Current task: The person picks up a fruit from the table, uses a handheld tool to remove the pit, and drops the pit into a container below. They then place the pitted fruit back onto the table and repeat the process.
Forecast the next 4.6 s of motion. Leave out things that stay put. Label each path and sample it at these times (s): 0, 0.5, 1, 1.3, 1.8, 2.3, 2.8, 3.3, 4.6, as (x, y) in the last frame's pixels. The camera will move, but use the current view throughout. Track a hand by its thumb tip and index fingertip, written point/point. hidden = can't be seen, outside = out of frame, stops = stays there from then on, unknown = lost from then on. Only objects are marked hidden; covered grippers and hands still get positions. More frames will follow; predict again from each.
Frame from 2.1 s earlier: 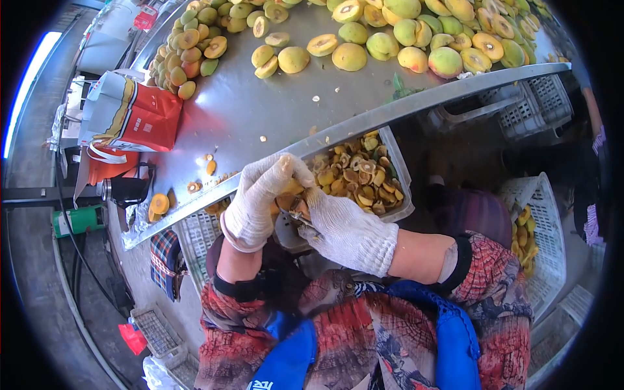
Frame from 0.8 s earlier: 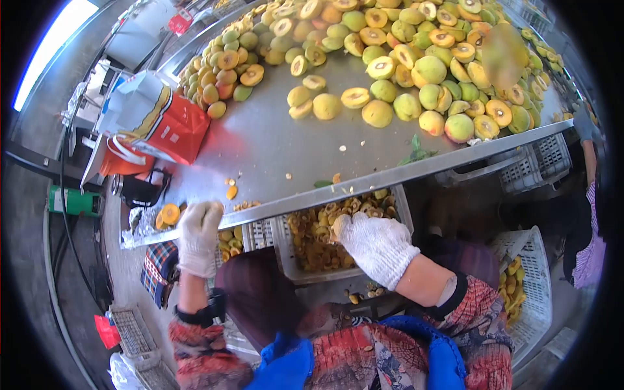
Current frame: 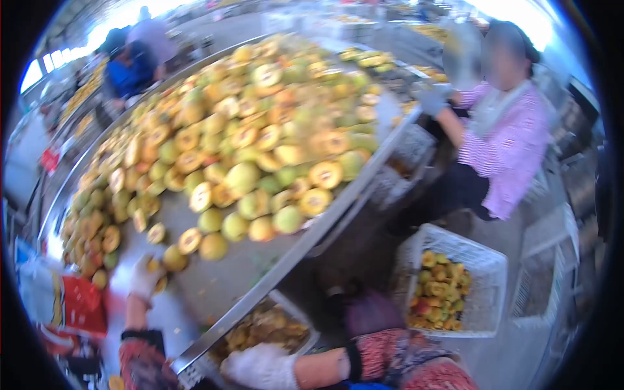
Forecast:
yellow peach half: (153, 265) (151, 321) (176, 335) (178, 336) (177, 336) (184, 344) (197, 357) (215, 357) (187, 360)
yellow peach half: (161, 283) (167, 333) stops
left hand: (164, 270)/(155, 258) (157, 320)/(149, 306) (169, 330)/(168, 320) (172, 329)/(168, 319) (168, 326)/(167, 315) (150, 338)/(174, 323) (172, 347)/(189, 337) (198, 347)/(210, 333) (159, 349)/(175, 339)
right hand: (239, 377)/(241, 372) (245, 386)/(247, 382) (238, 389)/(236, 382) outside/(239, 382) (241, 386)/(239, 377) (224, 366)/(218, 346) (219, 362)/(208, 346) (227, 365)/(206, 352) (220, 373)/(216, 355)

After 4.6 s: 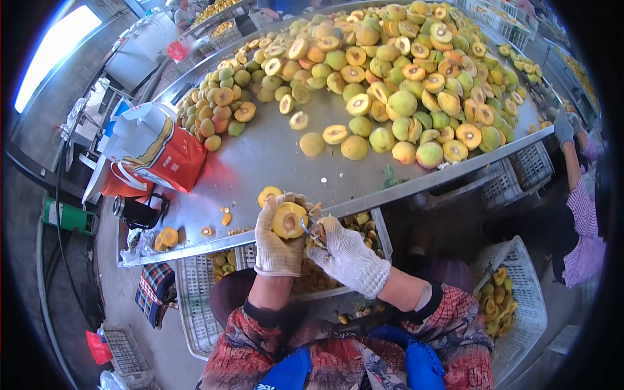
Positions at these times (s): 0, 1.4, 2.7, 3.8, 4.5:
metal pitting tool: (313, 232) (319, 265) (309, 270) stops
yellow peach half: (290, 220) (321, 246) (302, 242) (302, 246) (310, 238)
left hand: (267, 199)/(290, 197) (313, 234)/(323, 234) (317, 245)/(320, 246) (320, 249)/(321, 242) (330, 241)/(329, 240)
right hand: (311, 249)/(317, 231) (314, 285)/(318, 262) (298, 287)/(300, 264) stops

